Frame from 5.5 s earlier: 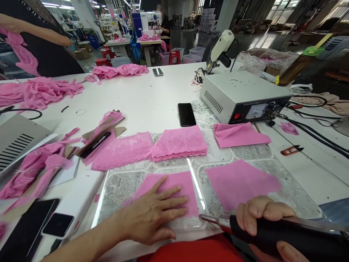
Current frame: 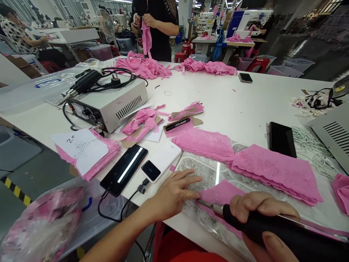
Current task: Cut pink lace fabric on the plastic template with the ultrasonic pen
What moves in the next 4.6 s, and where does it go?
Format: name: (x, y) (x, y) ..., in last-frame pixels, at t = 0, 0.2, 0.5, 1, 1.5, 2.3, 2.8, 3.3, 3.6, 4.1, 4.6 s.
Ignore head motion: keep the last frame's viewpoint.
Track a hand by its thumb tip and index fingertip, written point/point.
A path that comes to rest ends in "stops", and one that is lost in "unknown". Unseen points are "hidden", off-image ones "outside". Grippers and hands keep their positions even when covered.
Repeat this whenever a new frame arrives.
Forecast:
black ultrasonic pen: hidden (276, 231) (288, 234) outside (336, 212) (327, 209) (313, 208) (299, 209) (290, 207) (278, 207) (271, 206)
left hand: (184, 190)/(201, 198) (183, 190)/(201, 199) (184, 188)/(201, 197) (189, 194)/(203, 194) (189, 194)/(201, 194) (188, 195)/(200, 197) (188, 196)/(200, 198) stops

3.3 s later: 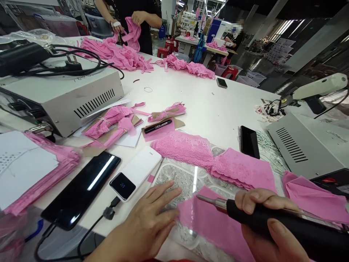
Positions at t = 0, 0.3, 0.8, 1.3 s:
black ultrasonic pen: (278, 226) (273, 228) (263, 231) (257, 232)
right hand: (270, 215)/(267, 208) (265, 220)/(262, 211) (262, 225)/(258, 215) (255, 227)/(250, 218)

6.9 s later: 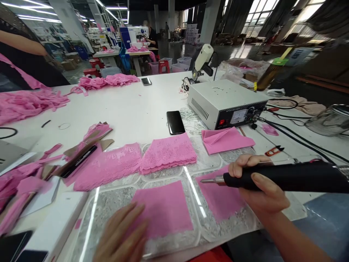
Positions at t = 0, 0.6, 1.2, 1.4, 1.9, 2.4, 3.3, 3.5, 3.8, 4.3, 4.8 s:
black ultrasonic pen: (281, 178) (266, 158) (262, 157) (260, 156) (272, 161) (262, 161) (270, 164) (269, 163) (278, 165) (277, 166) (314, 157)
left hand: (136, 236)/(148, 225) (216, 222)/(213, 198) (211, 219)/(212, 198) (212, 220)/(212, 198) (219, 236)/(216, 217) (220, 238)/(218, 215) (223, 239)/(219, 215) (221, 239)/(218, 216) (223, 244)/(220, 223) (226, 241)/(221, 221) (207, 204)/(211, 190)
right hand: (253, 173)/(250, 167) (245, 158)/(242, 153) (240, 158)/(237, 153) (238, 158)/(236, 154) (250, 161)/(247, 158) (239, 162)/(236, 157) (248, 169)/(244, 164) (249, 170)/(244, 164) (260, 175)/(252, 170) (263, 175)/(253, 170) (286, 156)/(284, 149)

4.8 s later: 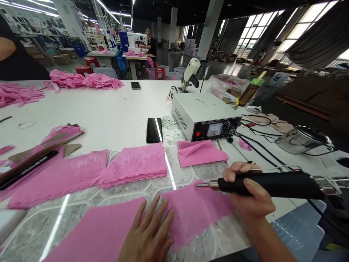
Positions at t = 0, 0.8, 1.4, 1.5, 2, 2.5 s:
black ultrasonic pen: (267, 184) (270, 182) (269, 182) (269, 183) (265, 185) (257, 188)
right hand: (245, 180)/(243, 172) (248, 175)/(248, 170) (248, 176)/(248, 170) (247, 175)/(247, 171) (244, 179)/(243, 173) (236, 181)/(237, 176)

